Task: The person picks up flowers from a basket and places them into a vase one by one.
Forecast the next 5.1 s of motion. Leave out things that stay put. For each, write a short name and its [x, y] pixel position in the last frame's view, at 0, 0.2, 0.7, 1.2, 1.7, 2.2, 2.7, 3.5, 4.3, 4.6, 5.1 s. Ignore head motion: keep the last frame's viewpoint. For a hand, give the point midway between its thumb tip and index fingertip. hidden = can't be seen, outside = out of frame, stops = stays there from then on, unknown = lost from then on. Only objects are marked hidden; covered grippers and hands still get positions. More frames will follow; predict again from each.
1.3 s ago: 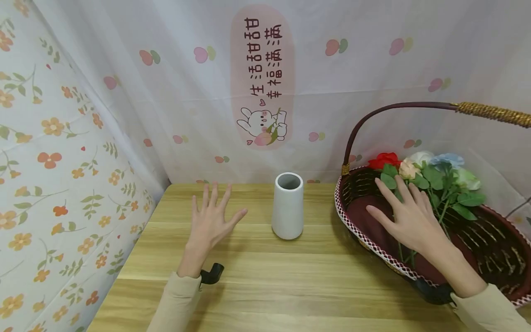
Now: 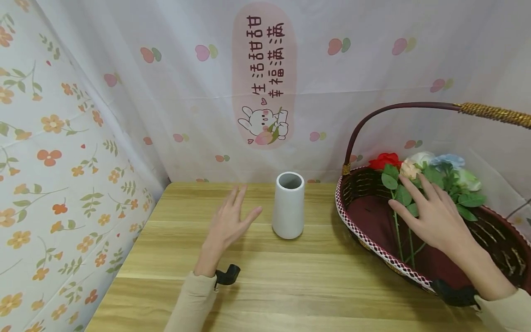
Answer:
light blue carnation: [446, 167] [446, 167] [446, 167] [446, 167] [446, 167] [446, 167] [445, 169] hidden hidden [464, 164] [449, 155]
left hand: [256, 196] [259, 196] [266, 197] [272, 196] [279, 196] [285, 196] [289, 197] stops
right hand: [400, 189] [408, 188] [421, 183] [442, 185] [456, 194] [453, 203] [441, 208] unknown

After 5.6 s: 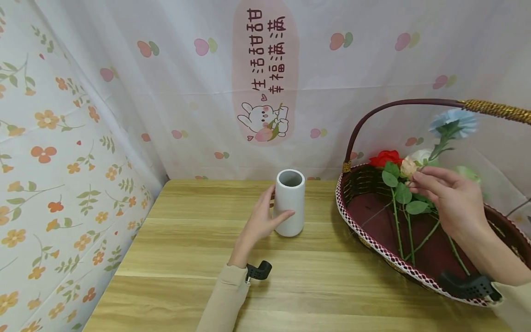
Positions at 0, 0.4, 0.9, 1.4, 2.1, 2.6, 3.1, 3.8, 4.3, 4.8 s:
light blue carnation: [436, 153] [409, 159] [389, 155] [394, 126] [390, 84] [362, 85] [333, 103] [315, 122] [310, 131] [300, 138]
right hand: [421, 174] [397, 184] [380, 186] [380, 156] [367, 111] [343, 115] [323, 132] [310, 149] [305, 157] [299, 163]

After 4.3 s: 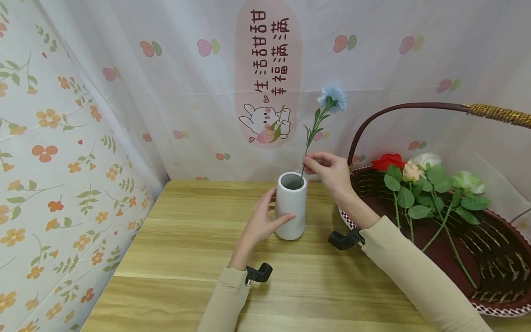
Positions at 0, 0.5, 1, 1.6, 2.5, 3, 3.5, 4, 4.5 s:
light blue carnation: [313, 133] [303, 140] [295, 140] stops
right hand: [307, 160] [301, 166] [296, 167] [296, 167] [314, 166] [330, 166] [370, 161] [396, 165] [404, 180]

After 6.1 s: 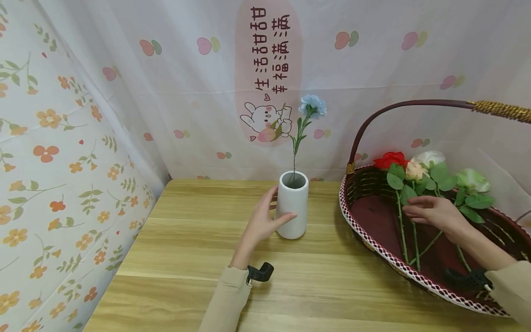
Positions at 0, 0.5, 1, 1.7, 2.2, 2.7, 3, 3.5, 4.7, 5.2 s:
red rose: [397, 188] [399, 188] [400, 186] [408, 178] [425, 162] [447, 157] [446, 158] [425, 161] [377, 171] [363, 154]
right hand: [410, 205] [405, 211] [405, 213] [407, 202] [425, 182] [442, 173] [439, 173] [424, 177] [377, 193] [367, 173]

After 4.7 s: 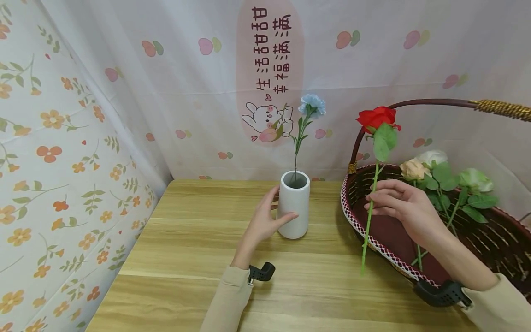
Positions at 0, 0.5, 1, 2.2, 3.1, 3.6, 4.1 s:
red rose: [377, 169] [369, 151] [327, 190] [313, 227] [314, 227] [318, 210] [334, 180]
right hand: [378, 193] [368, 172] [337, 179] [319, 211] [321, 235] [324, 219] [336, 192]

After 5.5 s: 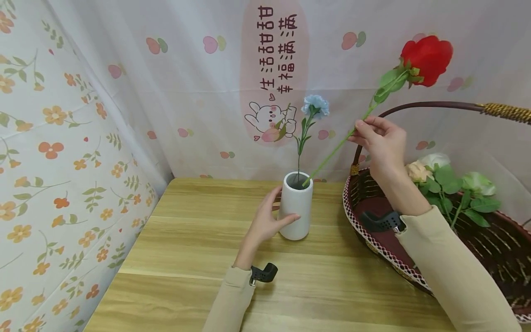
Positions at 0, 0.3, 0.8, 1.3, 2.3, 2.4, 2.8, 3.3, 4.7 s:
red rose: [373, 108] [359, 112] [340, 123] [330, 131] [318, 143] [315, 145] [313, 147] [309, 150] [308, 152]
right hand: [361, 121] [348, 128] [330, 145] [323, 151] [312, 163] [310, 165] [308, 169] [307, 171] [332, 167]

